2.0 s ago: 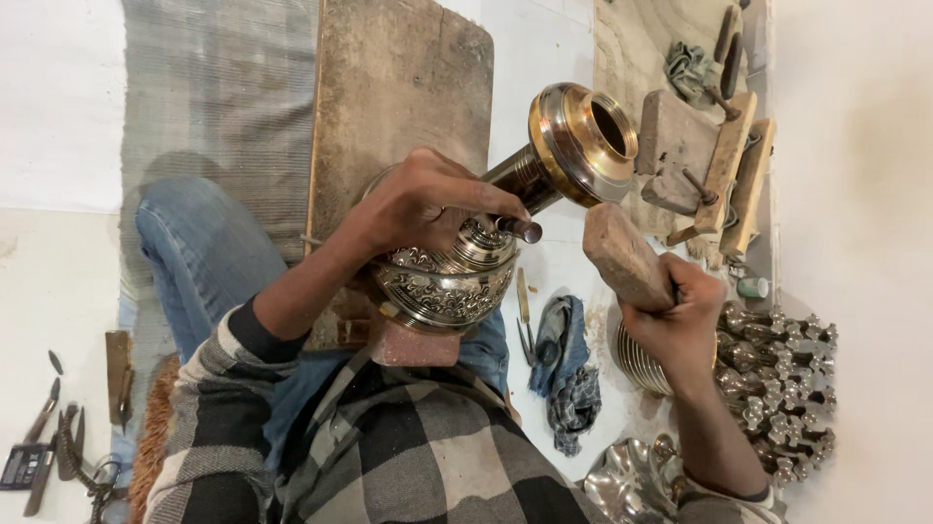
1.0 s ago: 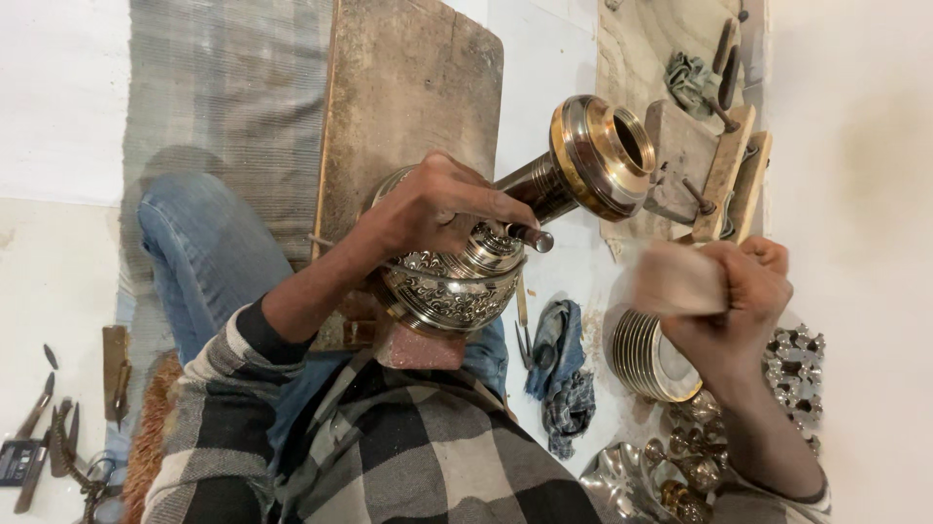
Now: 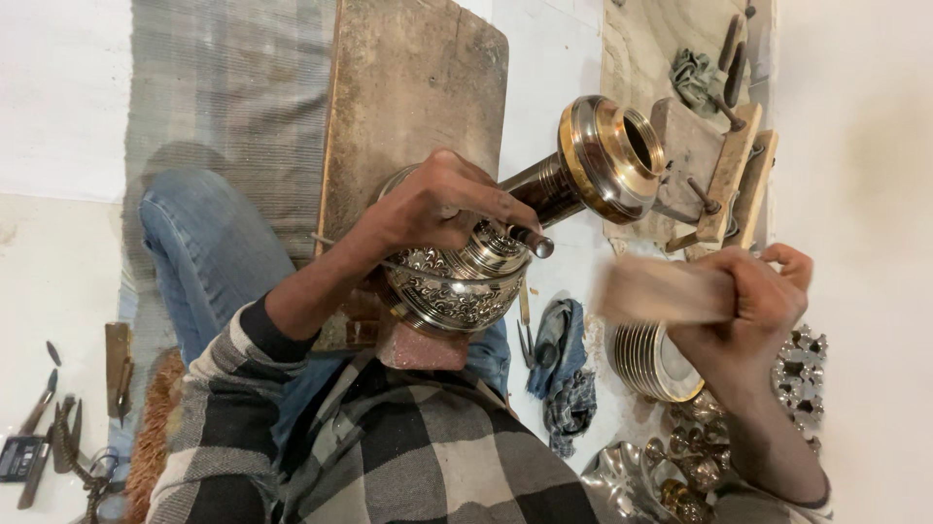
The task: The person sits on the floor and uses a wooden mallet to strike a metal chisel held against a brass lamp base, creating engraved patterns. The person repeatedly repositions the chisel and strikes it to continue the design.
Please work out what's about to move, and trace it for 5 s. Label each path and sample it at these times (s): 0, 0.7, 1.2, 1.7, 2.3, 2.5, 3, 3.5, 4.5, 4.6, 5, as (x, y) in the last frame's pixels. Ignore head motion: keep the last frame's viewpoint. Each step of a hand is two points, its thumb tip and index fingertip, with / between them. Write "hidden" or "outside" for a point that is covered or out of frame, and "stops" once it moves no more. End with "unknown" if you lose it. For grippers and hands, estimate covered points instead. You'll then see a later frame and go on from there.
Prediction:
wooden mallet: (674, 291) (635, 270) (693, 292) (651, 289) (565, 340) (513, 293) (491, 254) (510, 244) (508, 261) (553, 280) (571, 286)
metal chisel: (525, 239) (517, 233) (537, 243) (530, 235) (495, 213) (502, 223) (489, 202) (458, 181) (458, 194) (467, 200) (472, 207)
left hand: (492, 215)/(544, 220) (503, 222)/(548, 221) (508, 217)/(555, 225) (507, 212)/(543, 214) (477, 227)/(507, 202) (464, 221)/(510, 199) (445, 188)/(480, 183) (397, 181)/(456, 163) (429, 180)/(453, 172) (448, 188)/(461, 178) (455, 201)/(465, 187)
right hand: (683, 277)/(691, 277) (676, 278)/(690, 277) (682, 287)/(695, 285) (686, 291)/(699, 292) (473, 322)/(491, 317) (467, 319)/(479, 301) (476, 320)/(511, 272) (532, 324)/(582, 290) (528, 331)/(576, 292) (528, 331)/(577, 292) (539, 331)/(590, 294)

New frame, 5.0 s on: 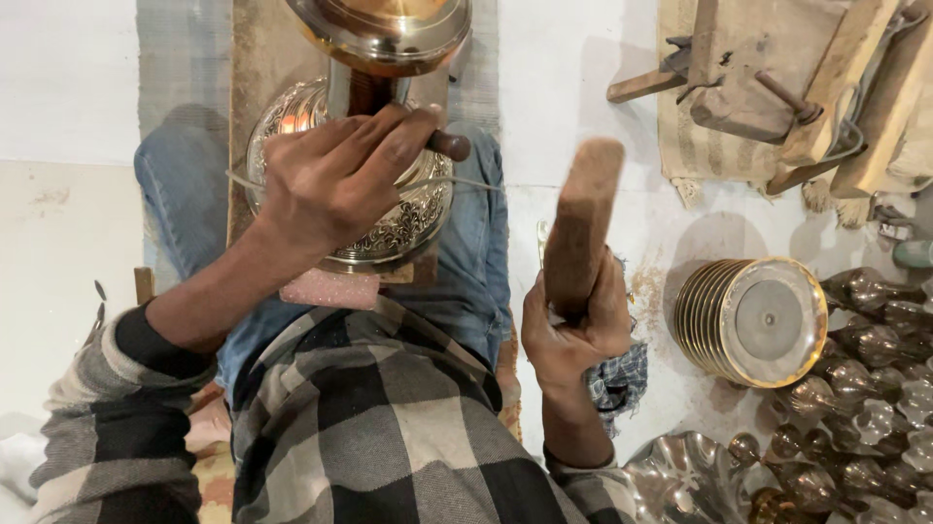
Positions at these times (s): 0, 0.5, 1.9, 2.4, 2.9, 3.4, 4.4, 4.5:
wooden mallet: (580, 233) (539, 210) (649, 240) (631, 238) (719, 260) (682, 239) (722, 275) (663, 243)
metal chisel: (437, 141) (455, 145) (505, 164) (521, 167) (523, 165) (539, 170) (539, 188) (543, 185)
left hand: (419, 138)/(422, 117) (438, 145)/(444, 126) (479, 144)/(499, 131) (492, 151)/(518, 143) (487, 129)/(522, 135) (503, 137)/(538, 141) (500, 146)/(542, 154) (496, 146)/(551, 152)
right hand: (548, 288)/(596, 241) (562, 280)/(602, 241) (638, 271)/(675, 235) (656, 270)/(703, 260) (677, 270)/(707, 234) (704, 266)/(749, 259) (724, 269)/(766, 274) (724, 277)/(747, 256)

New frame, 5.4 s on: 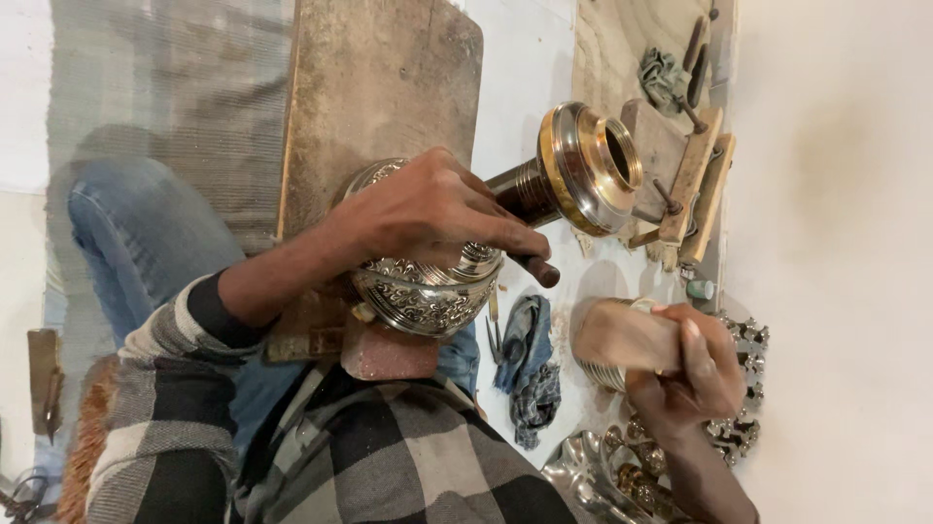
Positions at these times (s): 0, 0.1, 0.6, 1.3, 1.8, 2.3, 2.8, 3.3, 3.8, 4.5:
wooden mallet: (631, 338) (609, 309) (634, 327) (582, 295) (581, 304) (571, 272) (503, 319) (469, 281) (471, 253) (471, 192)
metal chisel: (529, 263) (525, 257) (504, 262) (473, 250) (449, 241) (423, 146) (398, 57) (359, 59) (231, 53) (191, 138)
engraved brass lamp base: (466, 218) (466, 218) (466, 218) (466, 218) (466, 218) (466, 218) (466, 218) (459, 230) (461, 234) (426, 209)
left hand: (478, 211)/(537, 242) (487, 210)/(543, 237) (451, 219)/(510, 240) (432, 232)/(487, 223) (454, 236)/(484, 218) (449, 197)/(491, 195) (416, 77)/(424, 37) (386, 66)/(403, 30) (263, 56)/outside (212, 157)/(219, 114)
right hand: (644, 338)/(688, 315) (651, 331)/(682, 312) (646, 333)/(683, 310) (648, 310)/(655, 291) (621, 303)/(653, 280) (641, 299)/(643, 271) (465, 347)/(473, 299) (429, 297)/(427, 274) (437, 263)/(440, 245) (441, 222)/(436, 192)

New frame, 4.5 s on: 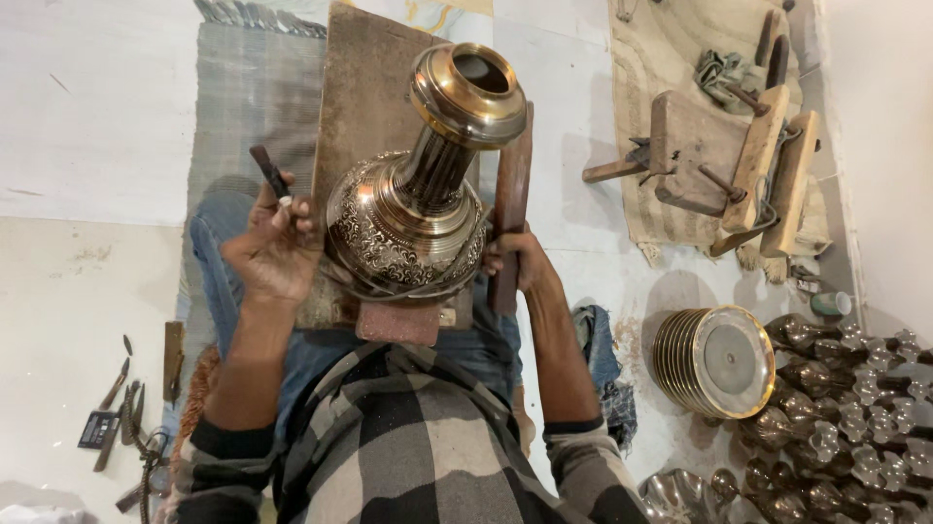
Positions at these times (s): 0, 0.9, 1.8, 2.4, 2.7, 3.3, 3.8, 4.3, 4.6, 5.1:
wooden mallet: (510, 207) (522, 255) (521, 240) (509, 259) (499, 274) (509, 274) (519, 263) (518, 255) (531, 267) (507, 268)
metal chisel: (274, 178) (399, 261) (301, 239) (275, 203) (377, 215) (465, 219) (456, 204) (436, 200) (437, 210) (440, 215)
engraved brass lamp base: (423, 196) (437, 203) (441, 202) (438, 202) (434, 207) (442, 196) stops
thin grey cord: (397, 297) (433, 276) (417, 240) (405, 243) (451, 235) stops
left hand: (288, 190)/(294, 158) (423, 290)/(428, 266) (342, 242)/(350, 230) (291, 216)/(294, 175) (385, 238)/(387, 209) (418, 227)/(457, 197) (402, 217)/(445, 187) (381, 223)/(429, 179) (384, 223)/(427, 186) (402, 218)/(439, 191)
right hand: (484, 237)/(478, 210) (483, 281)/(482, 274) (483, 277)/(477, 236) (472, 300)/(468, 289) (467, 317)/(467, 302) (476, 332)/(494, 300) (532, 333)/(553, 277) (565, 322)/(581, 274) (544, 326)/(572, 275) (552, 335)/(568, 279)

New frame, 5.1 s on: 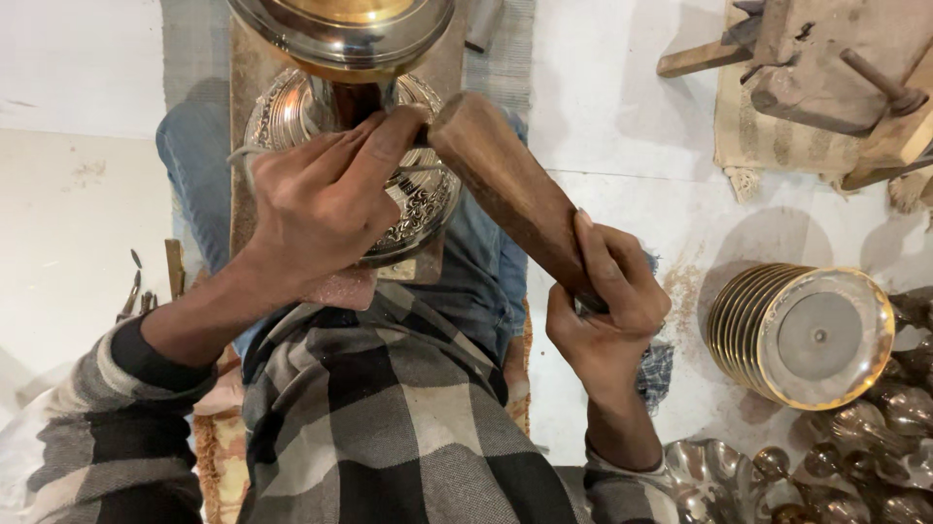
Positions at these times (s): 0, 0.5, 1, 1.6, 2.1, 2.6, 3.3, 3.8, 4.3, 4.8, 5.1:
wooden mallet: (518, 201) (608, 223) (621, 220) (680, 200) (648, 179) (564, 184) (632, 237) (543, 226) (528, 224) (564, 255) (608, 292)
metal chisel: (417, 135) (458, 152) (486, 153) (517, 152) (535, 149) (514, 163) (488, 180) (488, 187) (487, 193) (487, 199) (489, 201)
left hand: (372, 138)/(409, 104) (415, 143)/(437, 127) (444, 144)/(463, 125) (475, 140)/(501, 122) (471, 129)/(514, 124) (442, 149)/(497, 140) (436, 155)/(483, 159) (436, 166)/(471, 168) (435, 168)/(475, 168) (445, 169)/(483, 167) (449, 179)/(486, 169)
right hand: (567, 284)/(589, 222) (574, 281)/(612, 230) (591, 277)/(627, 231) (619, 258)/(666, 201) (624, 242)/(658, 190) (605, 249)/(650, 205) (586, 251)/(602, 218) (577, 266)/(590, 214) (588, 282)/(598, 231) (611, 289)/(650, 269) (625, 295)/(633, 265)

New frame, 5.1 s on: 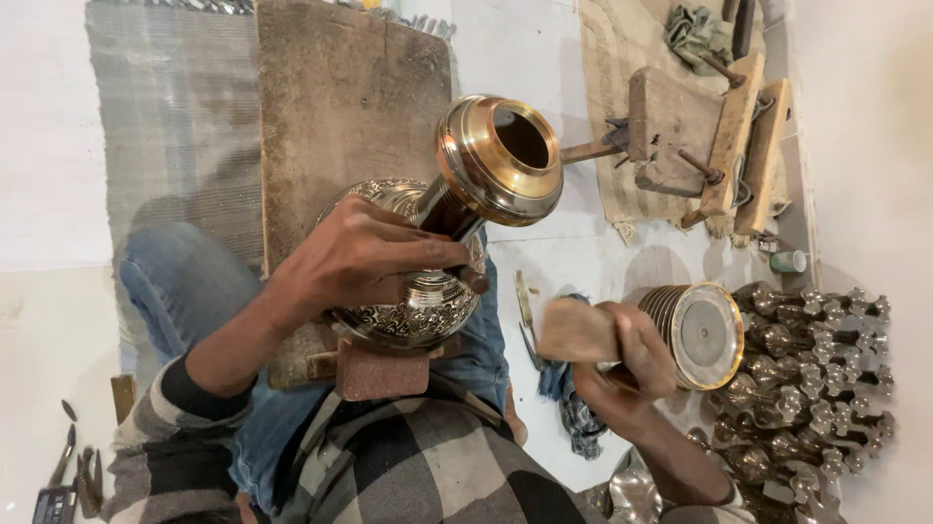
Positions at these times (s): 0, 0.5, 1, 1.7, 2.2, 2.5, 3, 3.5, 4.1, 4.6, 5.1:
wooden mallet: (580, 332) (561, 311) (550, 308) (551, 313) (615, 320) (576, 302) (570, 294) (583, 304) (596, 299) (544, 278) (547, 318)
metal chisel: (466, 275) (474, 276) (471, 271) (467, 266) (464, 263) (474, 264) (467, 258) (463, 252) (457, 248) (440, 238) (393, 211)
left hand: (421, 261)/(466, 250) (415, 263)/(470, 253) (419, 266)/(473, 250) (426, 264)/(477, 253) (440, 261)/(475, 250) (442, 257)/(480, 248) (452, 256)/(485, 244) (436, 231)/(480, 240) (433, 224)/(476, 235) (431, 214)/(469, 230) (399, 229)/(404, 200)
right hand: (587, 332)/(602, 307) (596, 336)/(609, 305) (609, 329)/(621, 303) (619, 337)/(627, 308) (625, 325)/(638, 303) (633, 314)/(637, 291) (647, 320)/(650, 286) (632, 307)/(630, 285) (637, 302)/(641, 283) (632, 296)/(622, 276) (516, 318)/(518, 312)

